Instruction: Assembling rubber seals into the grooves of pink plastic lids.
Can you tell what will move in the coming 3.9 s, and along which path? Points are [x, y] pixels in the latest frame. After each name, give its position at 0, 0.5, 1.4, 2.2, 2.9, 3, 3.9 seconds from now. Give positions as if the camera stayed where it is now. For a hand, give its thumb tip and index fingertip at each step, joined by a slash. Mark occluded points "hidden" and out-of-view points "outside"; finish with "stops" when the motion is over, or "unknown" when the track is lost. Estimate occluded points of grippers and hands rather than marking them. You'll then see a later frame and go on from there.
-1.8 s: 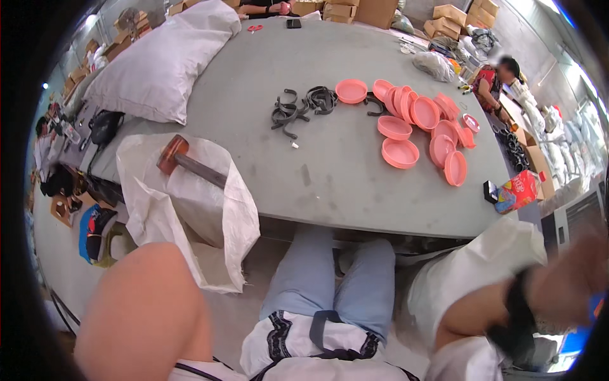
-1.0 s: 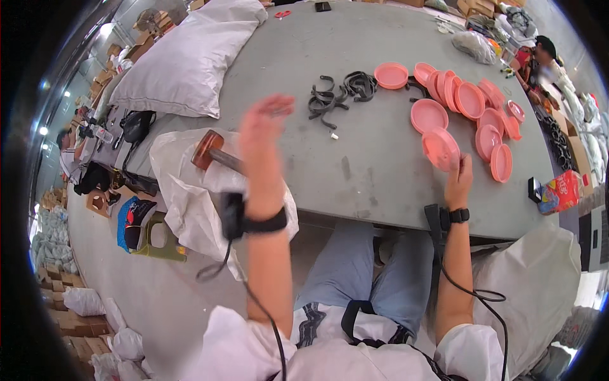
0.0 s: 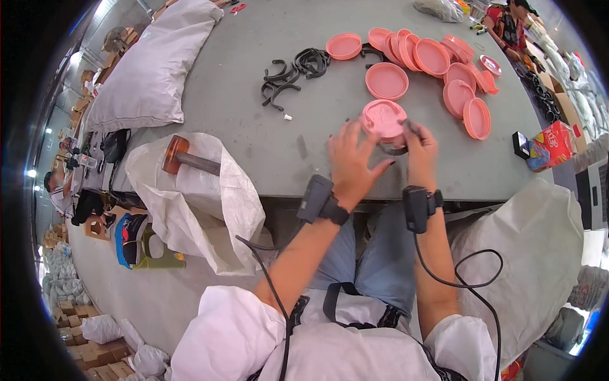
pink plastic lid: [383, 120] [381, 140] [373, 153] [374, 153] [373, 153] [373, 151] [376, 161]
black curved strip: [397, 149] [409, 137] [376, 141] [379, 142] [379, 143] [379, 142] [389, 150]
left hand: [388, 159]/[380, 135] [380, 164]/[367, 139] [362, 174]/[363, 160] [362, 181]/[362, 157] [361, 180]/[362, 157] [361, 180]/[361, 157] [371, 183]/[359, 163]
right hand: [404, 129]/[400, 122] [398, 144]/[405, 140] [372, 177]/[378, 169] [360, 177]/[372, 167] [363, 172]/[373, 170] [364, 172]/[373, 169] [387, 152]/[395, 145]

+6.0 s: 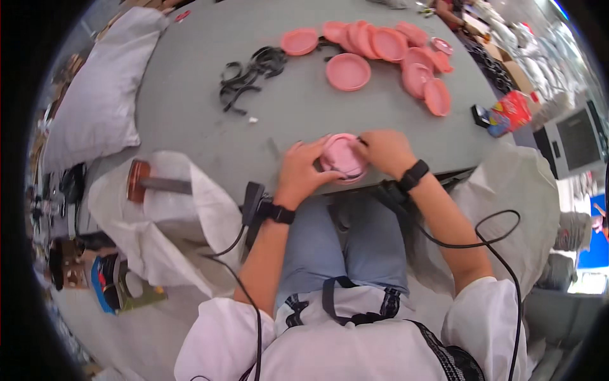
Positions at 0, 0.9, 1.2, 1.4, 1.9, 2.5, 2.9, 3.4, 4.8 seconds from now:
black curved strip: [356, 175] [355, 176] [360, 173] [367, 158] [361, 164] [361, 164] [361, 164] [361, 164] hidden
left hand: [339, 178]/[327, 155] [339, 175]/[324, 159] [341, 177]/[326, 157] [340, 176]/[325, 159] [343, 174]/[332, 139] [390, 242]/[395, 228] [388, 212]/[368, 223] [346, 183]/[334, 182] [350, 173]/[324, 132]
right hand: [349, 146]/[363, 149] [350, 143]/[366, 144] [351, 141]/[367, 143] [353, 141]/[369, 142] [379, 206]/[363, 188] [387, 289]/[372, 257] [361, 276]/[348, 251] [376, 221]/[376, 202] [332, 116]/[333, 118]

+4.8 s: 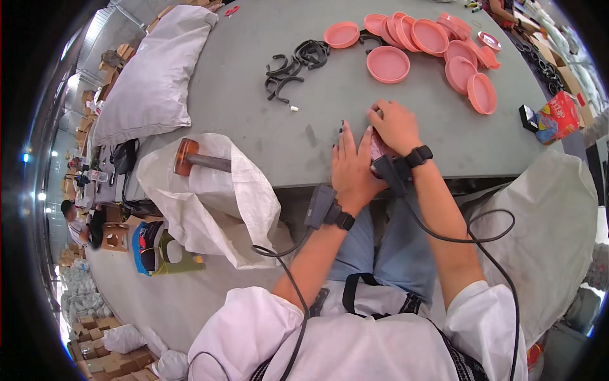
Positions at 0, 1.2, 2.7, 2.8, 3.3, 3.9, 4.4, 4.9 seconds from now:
pink plastic lid: [378, 148] hidden [223, 193] [217, 195] hidden hidden hidden hidden
pink plastic lid: [387, 65] [387, 65] [387, 65] [387, 65] [387, 64] [318, 122] [308, 123] [282, 116]
black curved strip: [283, 84] [283, 84] [283, 84] [283, 84] [283, 84] [283, 84] [294, 80] [369, 117]
right hand: [375, 109]/[378, 111] [446, 162]/[412, 167] [427, 124]/[426, 117] [427, 123]/[426, 118] [391, 81]/[397, 68] [335, 99]/[335, 86] [298, 89]/[292, 87] [368, 92]/[378, 100]

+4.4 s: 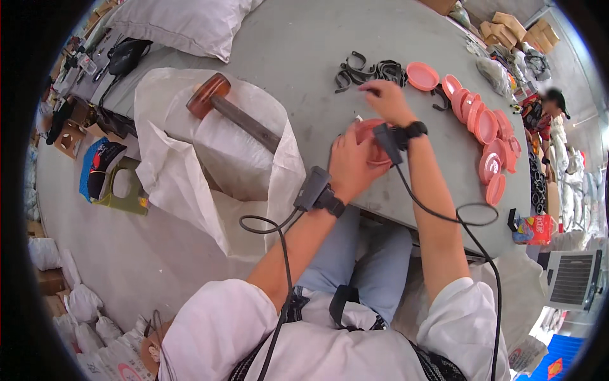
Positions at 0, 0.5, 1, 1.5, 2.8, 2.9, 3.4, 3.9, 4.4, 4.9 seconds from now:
pink plastic lid: [373, 143] [369, 129] [395, 173] [420, 220] [435, 267] [420, 256] [433, 273] [430, 274] [375, 214] [416, 236]
black curved strip: [369, 90] [430, 173] [427, 211] [443, 229] [421, 294] [411, 293] [413, 291] [410, 293] [386, 261] [412, 270]
left hand: [385, 165]/[379, 137] [378, 143]/[373, 126] [368, 155]/[396, 157] [409, 235]/[393, 217] [395, 285]/[400, 245] [379, 262]/[385, 212] [398, 268]/[397, 243] [387, 284]/[385, 243] [349, 225]/[339, 204] [387, 249]/[365, 217]
right hand: [368, 101]/[361, 94] [440, 153]/[440, 162] [443, 197]/[440, 208] [453, 218]/[433, 226] [389, 290]/[411, 284] [396, 288]/[422, 281] [425, 247]/[440, 235] [416, 251]/[439, 238] [428, 244]/[429, 225] [432, 247]/[438, 232]

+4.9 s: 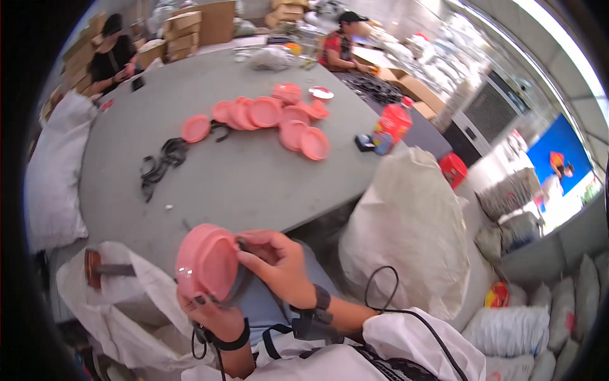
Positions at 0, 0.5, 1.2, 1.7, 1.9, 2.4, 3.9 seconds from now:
pink plastic lid: [207, 264] [213, 264] [216, 275] [217, 269] [219, 269] [228, 254] [280, 247]
black curved strip: [240, 284] [247, 288] [252, 293] [252, 289] [251, 291] [241, 289] [282, 233]
left hand: [216, 285]/[181, 279] [203, 301]/[210, 281] [204, 318]/[212, 290] [204, 305]/[209, 277] [208, 298]/[216, 281] [194, 252]/[210, 240] [278, 242]/[276, 243]
right hand: [241, 255]/[241, 239] [246, 257]/[255, 247] [260, 261]/[258, 250] [258, 258]/[259, 246] [253, 256]/[263, 252] [243, 290]/[237, 223] [301, 221]/[289, 228]

